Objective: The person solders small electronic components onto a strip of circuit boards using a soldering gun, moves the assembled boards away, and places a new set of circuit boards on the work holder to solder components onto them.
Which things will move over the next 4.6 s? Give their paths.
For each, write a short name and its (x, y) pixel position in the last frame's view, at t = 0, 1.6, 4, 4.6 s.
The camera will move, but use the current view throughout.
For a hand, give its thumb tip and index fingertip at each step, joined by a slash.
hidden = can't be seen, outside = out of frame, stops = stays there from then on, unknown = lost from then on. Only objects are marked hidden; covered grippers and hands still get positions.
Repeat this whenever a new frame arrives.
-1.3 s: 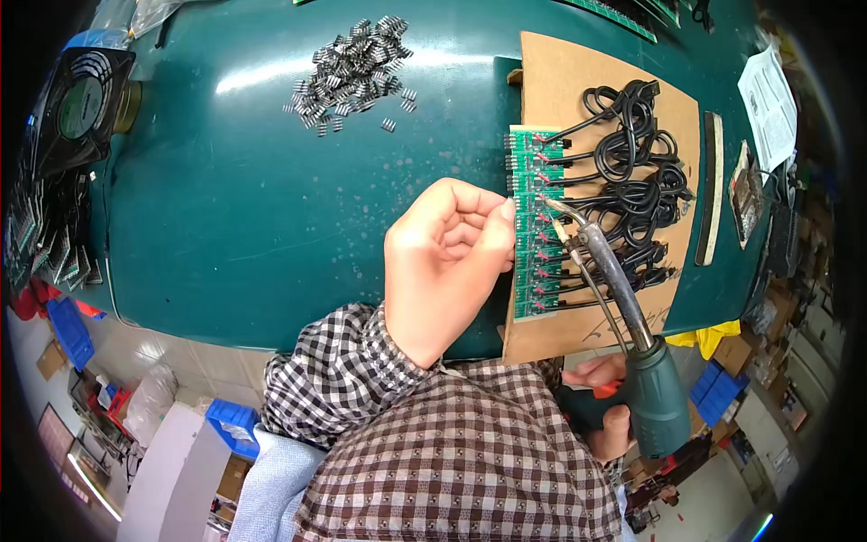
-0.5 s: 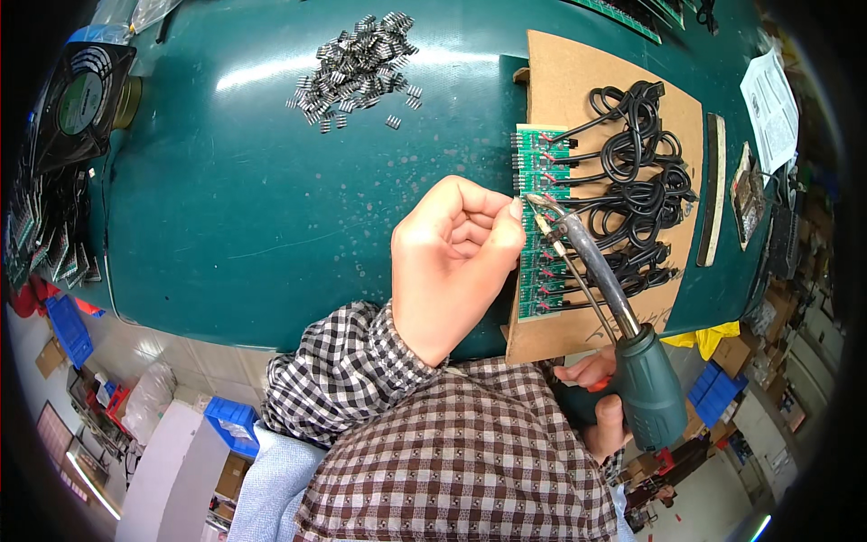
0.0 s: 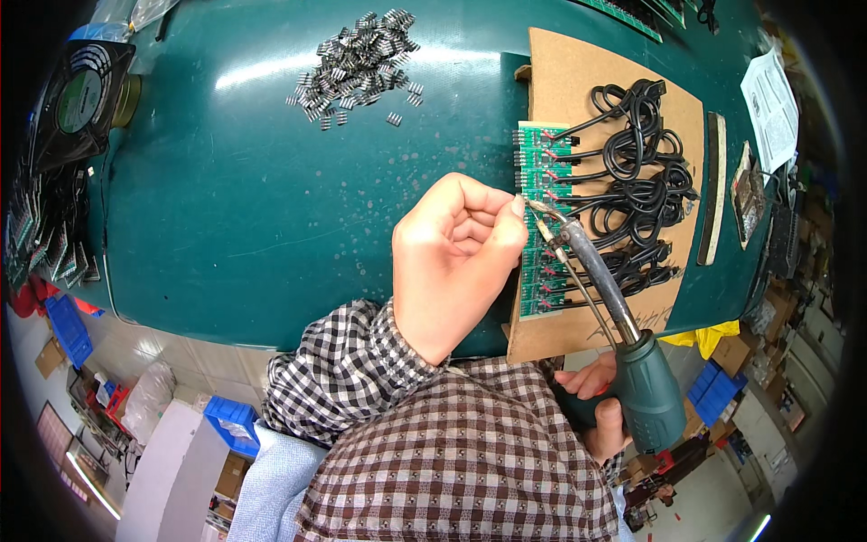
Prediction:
right hand: (609, 403)/(590, 379) (611, 402)/(603, 348) (615, 411)/(607, 358) (602, 406)/(591, 376)

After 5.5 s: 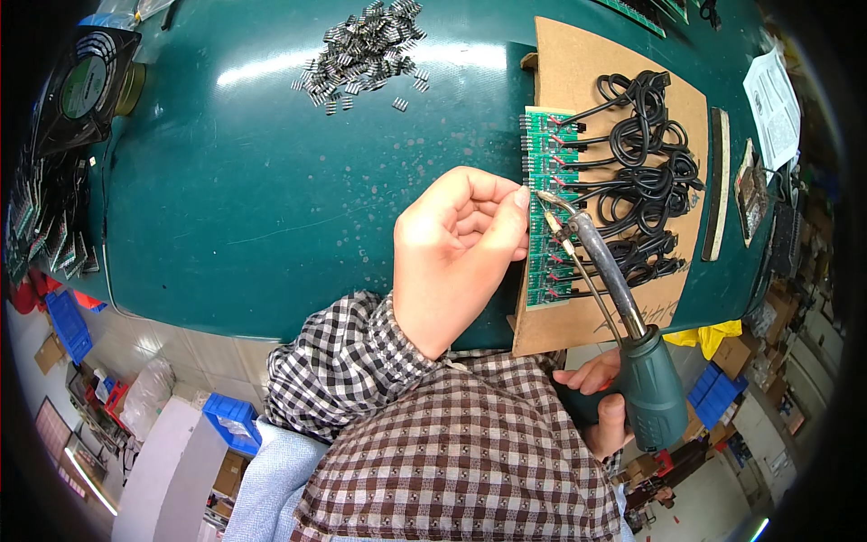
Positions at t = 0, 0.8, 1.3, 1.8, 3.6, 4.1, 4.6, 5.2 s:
green soldering gun: (648, 369) (688, 345) (704, 343) (704, 327) (651, 373) (647, 367) (646, 375) (652, 378)
small black pin connector: (400, 104) (400, 104) (540, 252) (606, 328) hidden hidden (528, 204) (527, 204)
right hand: (615, 402)/(600, 366) (672, 381)/(651, 325) (661, 375)/(660, 308) (601, 333)/(640, 309) (619, 405)/(606, 363) (620, 399)/(598, 369) (616, 406)/(591, 384) (622, 408)/(614, 355)

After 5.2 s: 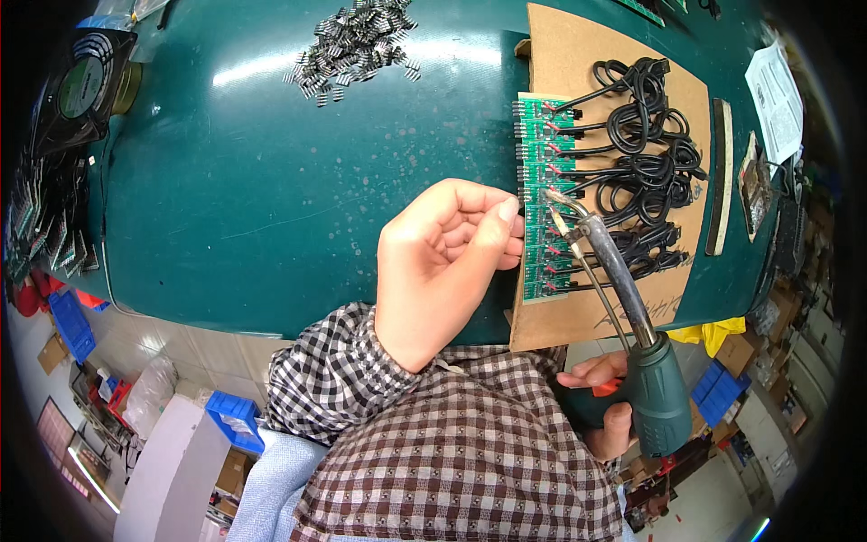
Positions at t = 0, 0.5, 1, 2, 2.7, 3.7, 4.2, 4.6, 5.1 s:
green soldering gun: (654, 377) (649, 367) (650, 370) (653, 378) (652, 372) (755, 368) (652, 374) (651, 371) (662, 376)
left hand: (510, 209)/(514, 206) (517, 210)/(516, 209) (512, 206)/(517, 204) (515, 205)/(520, 206) (517, 204)/(516, 204) (504, 203)/(498, 186) (504, 207)/(507, 197) (509, 210)/(512, 198) (517, 210)/(513, 199)
right hand: (623, 407)/(615, 352) (621, 397)/(607, 350) (619, 404)/(613, 346) (622, 411)/(610, 362) (617, 405)/(610, 354) (748, 369)/(744, 331) (624, 407)/(604, 364) (621, 402)/(605, 363) (631, 409)/(628, 351)

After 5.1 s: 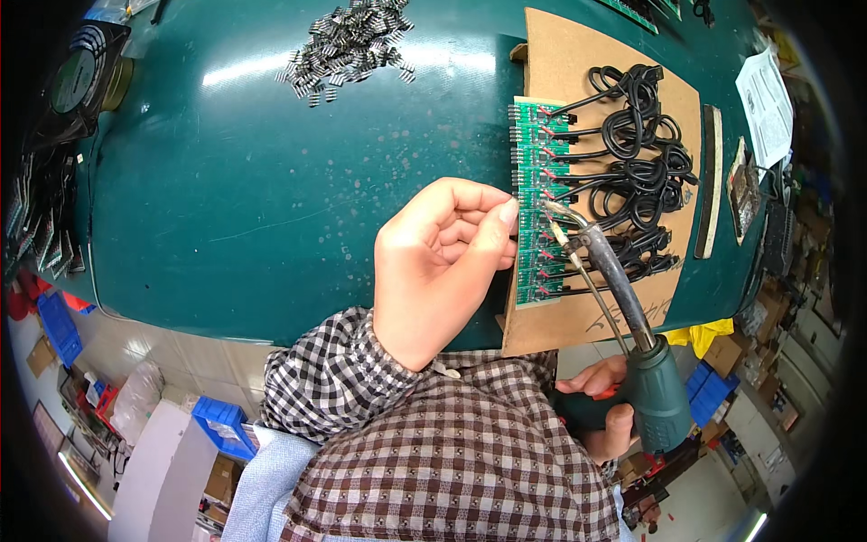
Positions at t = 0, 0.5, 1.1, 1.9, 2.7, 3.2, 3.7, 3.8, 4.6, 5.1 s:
green soldering gun: (654, 378) (682, 348) (687, 353) (695, 322) (668, 378) (644, 385) (642, 381) (641, 381) (636, 387) (644, 391)
small black pin connector: (408, 76) (408, 76) (369, 64) (577, 335) (514, 222) stops
left hand: (509, 216)/(505, 205) (386, 134)/(378, 114) (377, 79)/(363, 82) (548, 342)/(552, 323) (507, 226)/(502, 225) (508, 224)/(503, 223) unknown
right hand: (624, 412)/(619, 354) (669, 388)/(646, 335) (671, 399)/(647, 338) (586, 327)/(608, 306) (635, 413)/(627, 349) (613, 418)/(598, 368) (612, 415)/(594, 374) (611, 413)/(594, 374) (605, 417)/(586, 392) (615, 422)/(604, 369)

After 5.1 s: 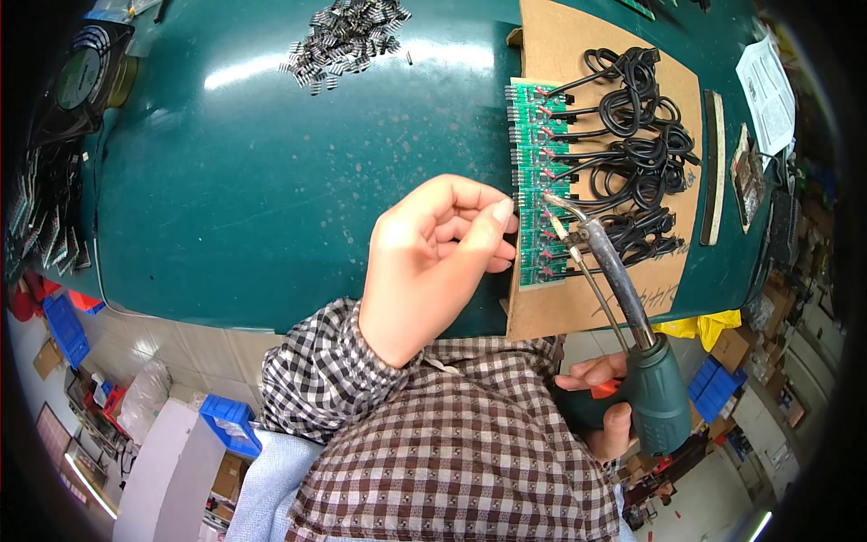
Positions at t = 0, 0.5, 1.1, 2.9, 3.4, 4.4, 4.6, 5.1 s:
green soldering gun: (653, 377) (651, 368) (647, 370) (645, 375) (680, 359) (710, 320) (699, 328) (681, 328)
small black pin connector: hidden hidden hidden hidden hidden (571, 246) (588, 294) (580, 318)
left hand: (507, 208)/(507, 208) (510, 204)/(508, 205) (513, 207)/(511, 206) (511, 206)/(511, 209) (482, 201)/(479, 189) (547, 260)/(552, 220) (564, 302)/(572, 276) (554, 338)/(562, 313)
right hand: (624, 408)/(612, 354) (619, 400)/(611, 346) (615, 400)/(611, 350) (615, 405)/(606, 362) (658, 402)/(632, 354) (660, 363)/(669, 280) (594, 337)/(647, 277) (582, 333)/(619, 301)

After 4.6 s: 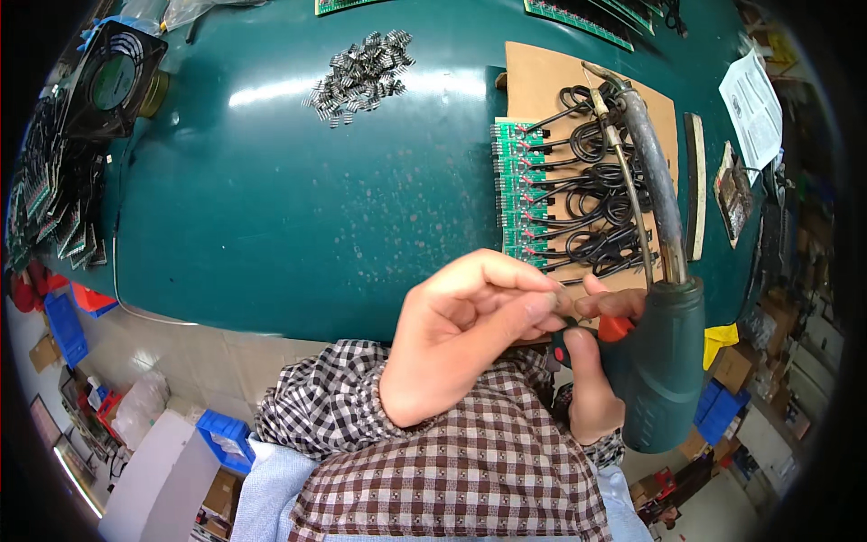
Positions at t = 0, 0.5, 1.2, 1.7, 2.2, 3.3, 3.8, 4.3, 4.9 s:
green soldering gun: (667, 325) (651, 328) (652, 339) (626, 336) (648, 373) (627, 384) (621, 376) (620, 380) (625, 387)
small black pin connector: (559, 297) (557, 322) (488, 247) (497, 235) (500, 228) stops
left hand: (539, 303)/(546, 282) (533, 338)/(541, 317) (481, 256)/(480, 250) (488, 236)/(488, 235) (494, 231)/(492, 230) stops
right hand: (570, 338)/(615, 283) (561, 336)/(591, 306) (604, 372)/(613, 311) (579, 372)/(584, 307) (617, 408)/(605, 345) (595, 415)/(588, 363) (591, 407)/(590, 356) (589, 409)/(574, 386) (593, 417)/(584, 372)

